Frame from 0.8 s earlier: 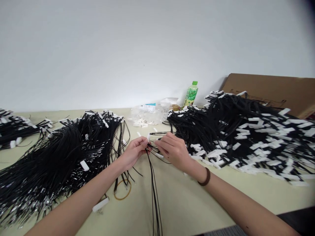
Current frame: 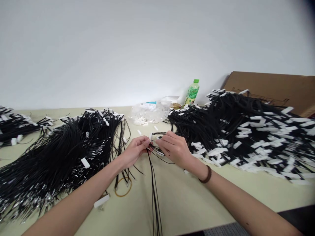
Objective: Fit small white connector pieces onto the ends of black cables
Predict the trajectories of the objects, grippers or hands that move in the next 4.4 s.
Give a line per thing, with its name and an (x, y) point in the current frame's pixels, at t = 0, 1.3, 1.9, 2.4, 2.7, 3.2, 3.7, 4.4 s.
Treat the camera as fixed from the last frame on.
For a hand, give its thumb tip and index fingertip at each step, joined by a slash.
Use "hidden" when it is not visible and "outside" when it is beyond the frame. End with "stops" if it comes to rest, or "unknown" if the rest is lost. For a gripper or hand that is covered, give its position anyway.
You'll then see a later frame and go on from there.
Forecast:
small white connector: (150, 137) (148, 134) (147, 133) (147, 133) (148, 133) (148, 134) (149, 135) (146, 132)
left hand: (153, 140)/(151, 145) (149, 137)/(150, 142) (149, 136)/(149, 139) (149, 137)/(149, 140) (149, 137)/(149, 140) (149, 138)/(150, 141) (151, 139)/(151, 142) (149, 136)/(149, 139)
right hand: (160, 143)/(160, 148) (152, 155)/(147, 156) (201, 107)/(198, 108) (160, 138)/(160, 141) (160, 139)/(160, 142) (160, 138)/(160, 142) (160, 138)/(162, 144) (157, 144)/(151, 142)

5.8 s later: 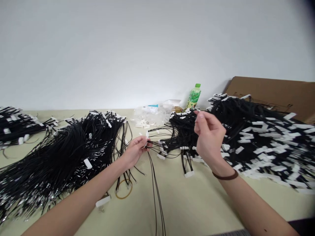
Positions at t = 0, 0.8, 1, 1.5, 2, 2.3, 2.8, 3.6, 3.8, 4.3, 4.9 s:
right hand: (200, 115)/(197, 114) (166, 140)/(165, 143) (166, 139)/(165, 142) (166, 140)/(165, 142) (164, 141)/(162, 143) (163, 142)/(162, 144) (162, 143)/(161, 146) (163, 143)/(161, 147) (161, 144)/(160, 148) stops

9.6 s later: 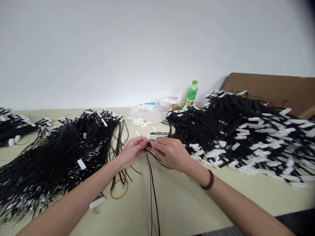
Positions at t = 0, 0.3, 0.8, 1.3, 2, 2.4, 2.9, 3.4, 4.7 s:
bunch of thin black cables: (149, 164) (149, 164) (149, 164) (149, 163) (147, 158) (144, 154) (141, 154) (142, 154) (148, 160)
small white connector: (148, 136) (149, 136) (149, 136) (149, 136) (142, 132) (132, 132) (131, 129) (132, 131) (145, 135)
left hand: (150, 140)/(150, 144) (149, 140)/(150, 144) (150, 140)/(150, 144) (150, 140)/(150, 144) (144, 136)/(145, 138) (136, 131)/(136, 132) (134, 131)/(134, 132) (135, 131)/(136, 133) (147, 139)/(149, 143)
right hand: (153, 148)/(155, 151) (152, 148)/(155, 152) (153, 149)/(155, 151) (156, 145)/(155, 147) (186, 120)/(182, 120) (185, 116)/(182, 118) (155, 144)/(154, 149) (156, 181)/(154, 183) (156, 143)/(153, 145)

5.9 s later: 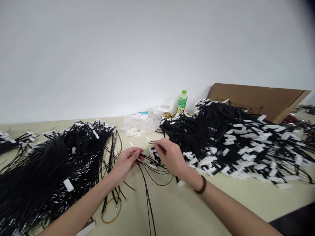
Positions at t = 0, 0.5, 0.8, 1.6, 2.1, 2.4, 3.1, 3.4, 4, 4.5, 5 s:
right hand: (156, 146)/(153, 147) (162, 147)/(158, 147) (163, 145)/(157, 145) (165, 143)/(156, 137) (150, 155)/(150, 160) stops

